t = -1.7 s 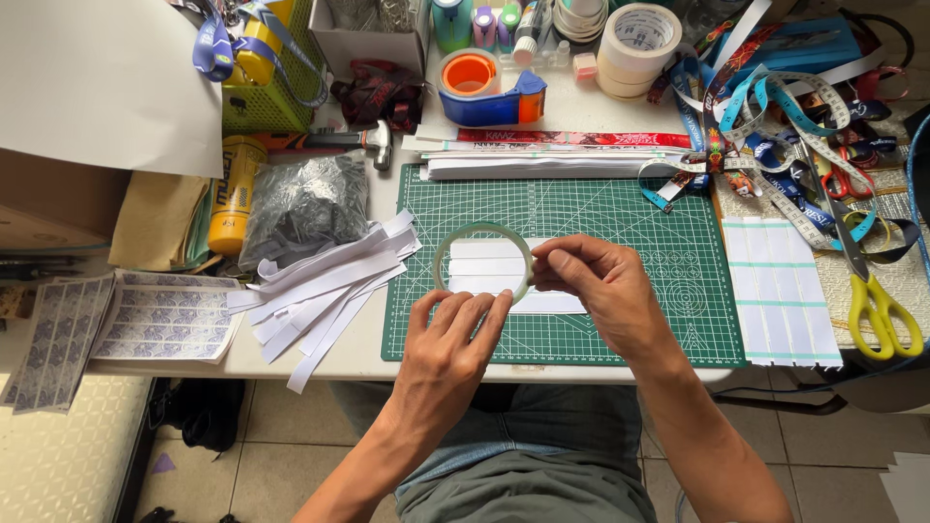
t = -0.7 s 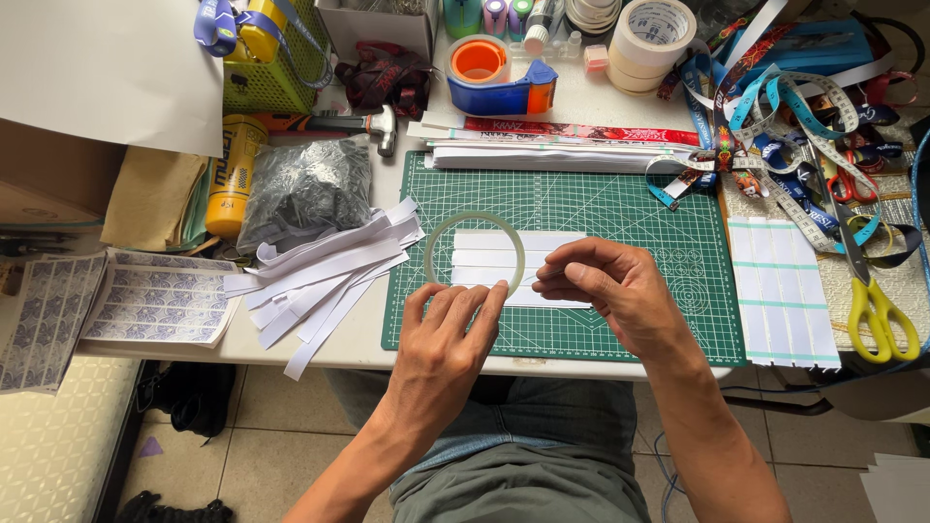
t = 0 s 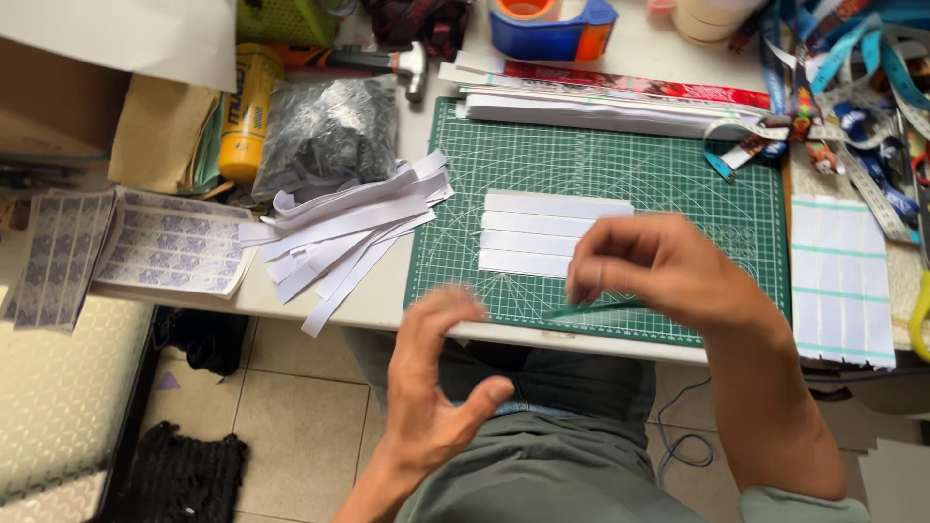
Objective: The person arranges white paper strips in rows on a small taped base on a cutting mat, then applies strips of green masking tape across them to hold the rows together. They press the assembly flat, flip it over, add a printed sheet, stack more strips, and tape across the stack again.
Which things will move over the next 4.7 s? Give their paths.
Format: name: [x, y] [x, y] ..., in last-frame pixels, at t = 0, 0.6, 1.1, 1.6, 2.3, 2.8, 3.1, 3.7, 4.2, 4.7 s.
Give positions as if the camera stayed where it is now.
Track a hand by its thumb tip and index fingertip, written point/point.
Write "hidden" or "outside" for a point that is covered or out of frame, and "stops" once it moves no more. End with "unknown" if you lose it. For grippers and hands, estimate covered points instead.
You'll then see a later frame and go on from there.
green tape roll: [599, 309] [540, 349] [511, 377] [507, 392] stops
left hand: [509, 376]/[490, 334] [511, 387]/[528, 377] [508, 427]/[513, 426] [508, 399]/[516, 415] [516, 388]/[523, 411] [517, 381]/[523, 403] stops
right hand: [585, 267]/[576, 271] [557, 281]/[545, 283] [537, 208]/[535, 204] [512, 200]/[516, 197] [513, 203]/[521, 202] [512, 203]/[521, 200] [513, 204]/[522, 201] [513, 205]/[521, 200] [512, 207]/[522, 201] [512, 206]/[518, 185]

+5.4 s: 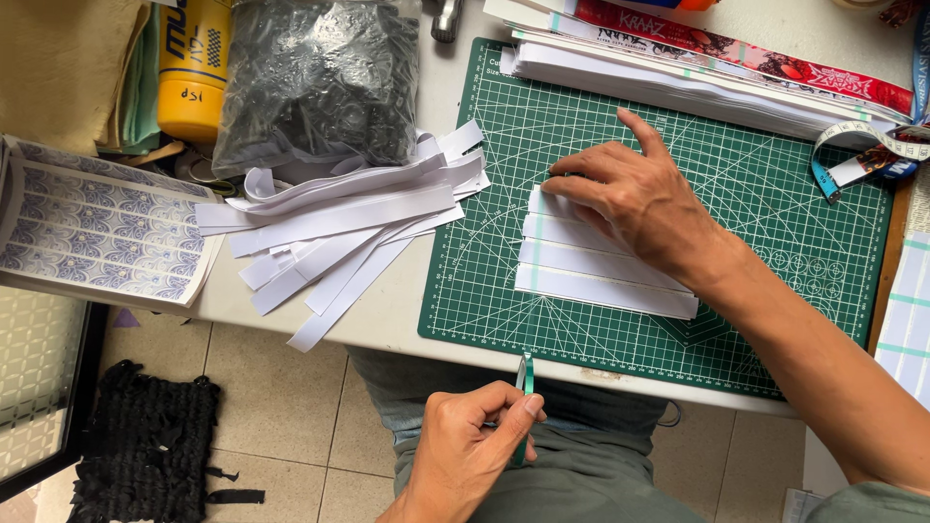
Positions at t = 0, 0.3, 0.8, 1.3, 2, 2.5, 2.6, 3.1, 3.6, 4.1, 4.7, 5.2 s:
left hand: [538, 397]/[539, 414] [537, 401]/[539, 417] [533, 393]/[537, 409] [534, 395]/[537, 407] [536, 398]/[539, 412] [533, 391]/[537, 406] [535, 390]/[538, 406] [535, 388]/[539, 406] [536, 388]/[540, 405] [530, 380]/[536, 397] [532, 379]/[538, 397] [528, 370]/[535, 389]
right hand: [569, 200]/[550, 194] [571, 205]/[547, 198] [569, 218]/[542, 194] [570, 236]/[540, 220] [571, 235]/[538, 221] [565, 249]/[536, 217] [573, 256]/[540, 223] [568, 270]/[539, 244] [567, 267]/[535, 240] [567, 282]/[536, 257] [569, 288]/[538, 263] [557, 298]/[529, 274]

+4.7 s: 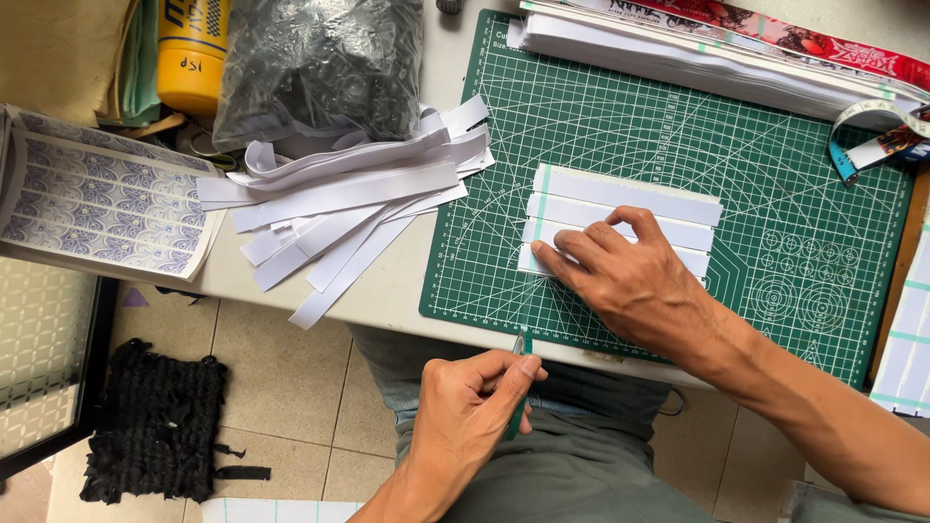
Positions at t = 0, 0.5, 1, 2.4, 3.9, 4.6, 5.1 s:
green tape roll: [520, 384] [516, 384] [516, 383] [395, 311] [506, 365] [500, 377] [546, 427]
yellow-handled scissors: hidden hidden hidden outside [648, 323] [640, 325] [778, 180]
left hand: [534, 360]/[540, 379] [531, 352]/[537, 371] [530, 345]/[531, 380] [367, 279]/[417, 307] [506, 344]/[534, 366] [497, 364]/[524, 384] [560, 481]/[563, 463]
right hand: [574, 271]/[543, 245] [561, 281]/[533, 256] [560, 294]/[535, 270] [927, 363]/outside [686, 357]/[659, 343] [679, 361]/[672, 348] [807, 232]/[823, 196]

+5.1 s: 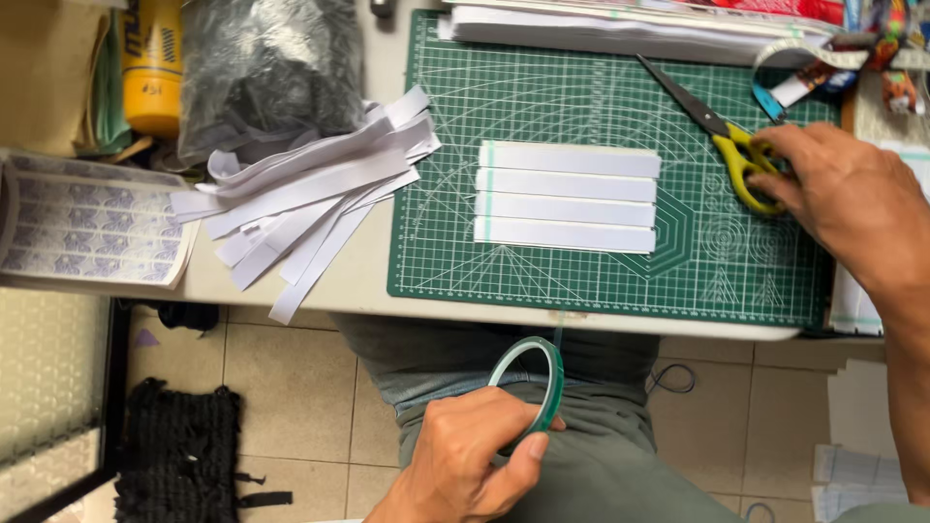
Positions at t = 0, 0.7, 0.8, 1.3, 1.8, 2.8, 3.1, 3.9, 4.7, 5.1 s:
green tape roll: [526, 389] [535, 400] [535, 400] [547, 383] [572, 365] [556, 365] stops
left hand: [544, 437]/[547, 422] [559, 452]/[553, 434] [558, 452]/[554, 430] [574, 436]/[564, 417] [580, 410]/[591, 404] [563, 348]/[573, 372] [563, 348]/[573, 370] [563, 348]/[573, 370] [569, 346]/[580, 368] [570, 349]/[582, 372]
right hand: [761, 178]/[769, 141] [588, 316]/[568, 322] [589, 320]/[572, 324] [598, 296]/[598, 309] [586, 151]/[590, 153] [553, 137]/[565, 133] [551, 135]/[561, 132] [548, 137]/[562, 131] [554, 145]/[569, 119] [550, 157]/[565, 121]

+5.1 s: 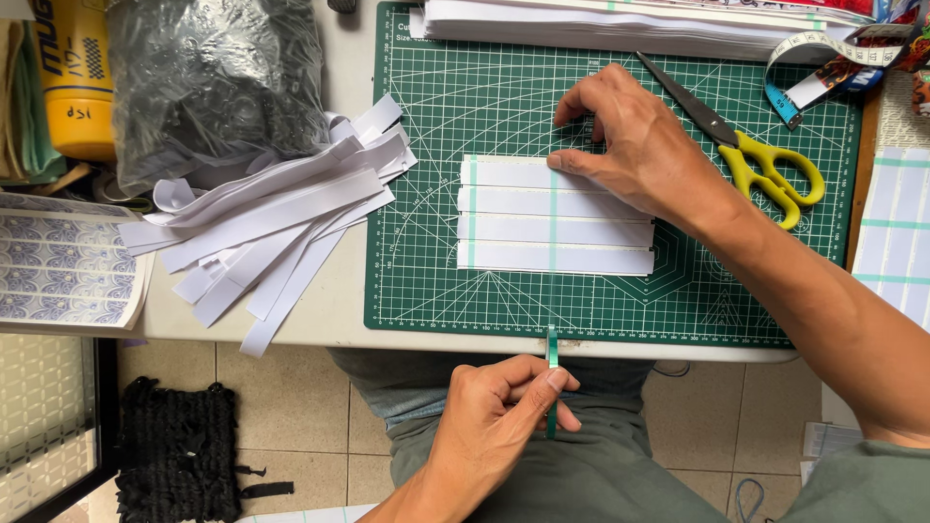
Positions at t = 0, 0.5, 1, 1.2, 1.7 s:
right hand: [539, 161]/[556, 120] [549, 144]/[562, 125] [580, 195]/[554, 180] [581, 202]/[557, 187] [588, 213]/[557, 192]

